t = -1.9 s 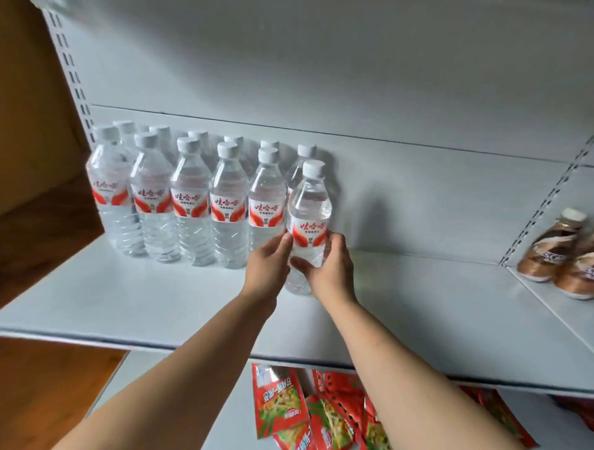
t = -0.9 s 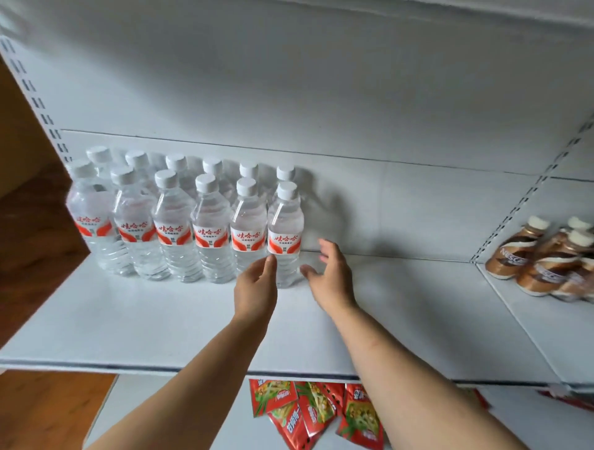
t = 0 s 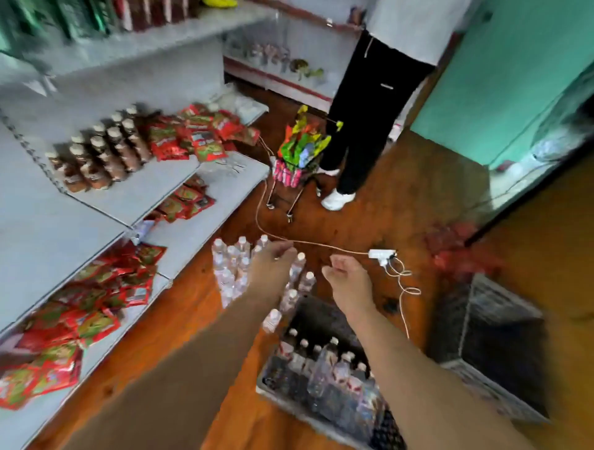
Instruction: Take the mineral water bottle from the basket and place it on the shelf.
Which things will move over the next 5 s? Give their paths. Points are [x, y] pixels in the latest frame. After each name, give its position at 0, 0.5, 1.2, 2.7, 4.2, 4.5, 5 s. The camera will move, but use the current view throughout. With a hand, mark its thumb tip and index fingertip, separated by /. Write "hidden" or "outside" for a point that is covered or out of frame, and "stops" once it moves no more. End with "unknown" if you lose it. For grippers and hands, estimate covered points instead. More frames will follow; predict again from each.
clear water bottle with red-and-white label: [323, 366] [323, 366] [327, 365] [325, 248] outside outside outside
left hand: [296, 249]/[297, 245] [343, 315]/[343, 314] [319, 366]/[322, 371] [321, 265]/[315, 246] outside outside outside
right hand: [322, 266]/[327, 259] [363, 338]/[366, 336] [326, 378]/[332, 370] [321, 262]/[318, 244] outside outside outside

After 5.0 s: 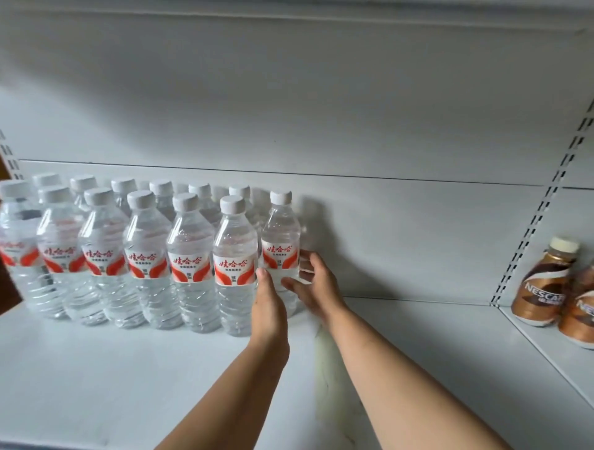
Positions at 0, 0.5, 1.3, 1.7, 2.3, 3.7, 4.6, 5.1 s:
clear water bottle with red-and-white label: [280, 253] [280, 247] [273, 221] stops

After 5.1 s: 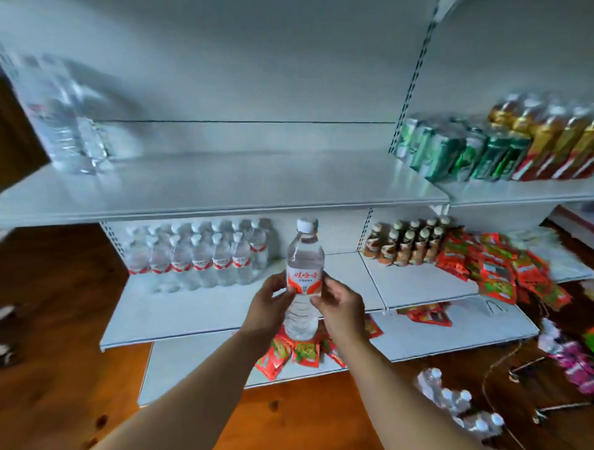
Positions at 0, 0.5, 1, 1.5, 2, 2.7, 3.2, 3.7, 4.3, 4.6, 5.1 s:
clear water bottle with red-and-white label: [303, 279] [273, 274] [266, 270] [261, 260] stops
left hand: [296, 289]/[299, 281] [268, 279]/[269, 273] [263, 273]/[265, 269] [255, 265]/[250, 259] [254, 269]/[249, 262] [351, 279]/[350, 268] outside unknown
right hand: [310, 300]/[313, 276] [278, 286]/[278, 269] [271, 277]/[272, 264] [263, 276]/[267, 260] [263, 273]/[268, 255] [380, 295]/[385, 277] unknown

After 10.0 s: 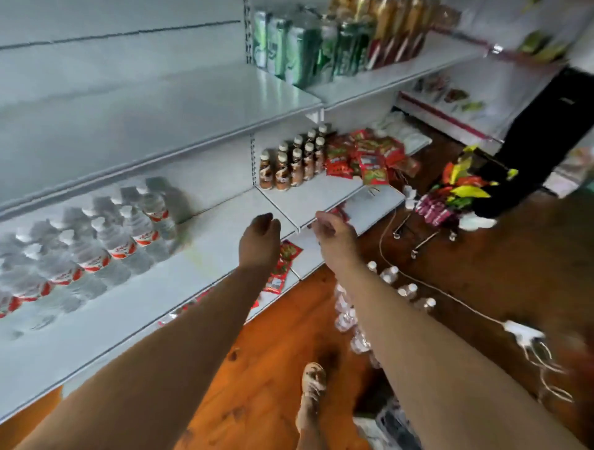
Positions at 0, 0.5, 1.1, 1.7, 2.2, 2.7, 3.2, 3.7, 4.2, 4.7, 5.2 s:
clear water bottle with red-and-white label: hidden outside outside outside outside outside [588, 422] [182, 286] [178, 234] [181, 230] [170, 227]
left hand: [276, 220]/[272, 213] outside/[590, 406] outside outside outside outside outside/[554, 399] [200, 316]/[181, 276] [186, 247]/[178, 230] [184, 240]/[175, 240] [152, 235]/[168, 230]
right hand: [313, 224]/[312, 216] outside outside outside outside outside outside/[541, 368] [198, 320]/[200, 262] [187, 257]/[187, 228] [187, 246]/[185, 223] [172, 239]/[173, 217]

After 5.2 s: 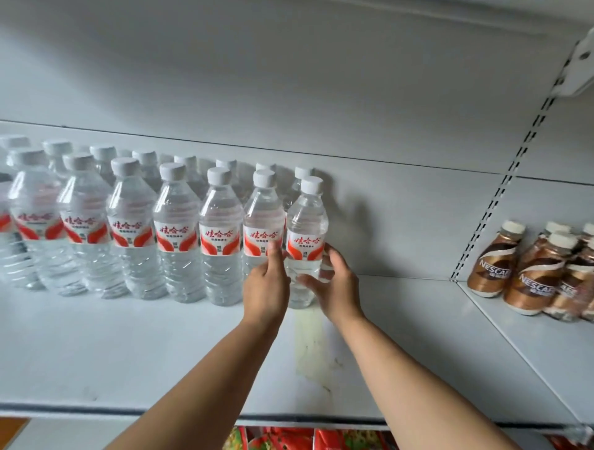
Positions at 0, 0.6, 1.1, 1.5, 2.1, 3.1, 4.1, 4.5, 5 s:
left hand: [271, 236]/[298, 250] [286, 236]/[291, 246] unknown
right hand: [293, 276]/[314, 244] [326, 286]/[349, 261] unknown

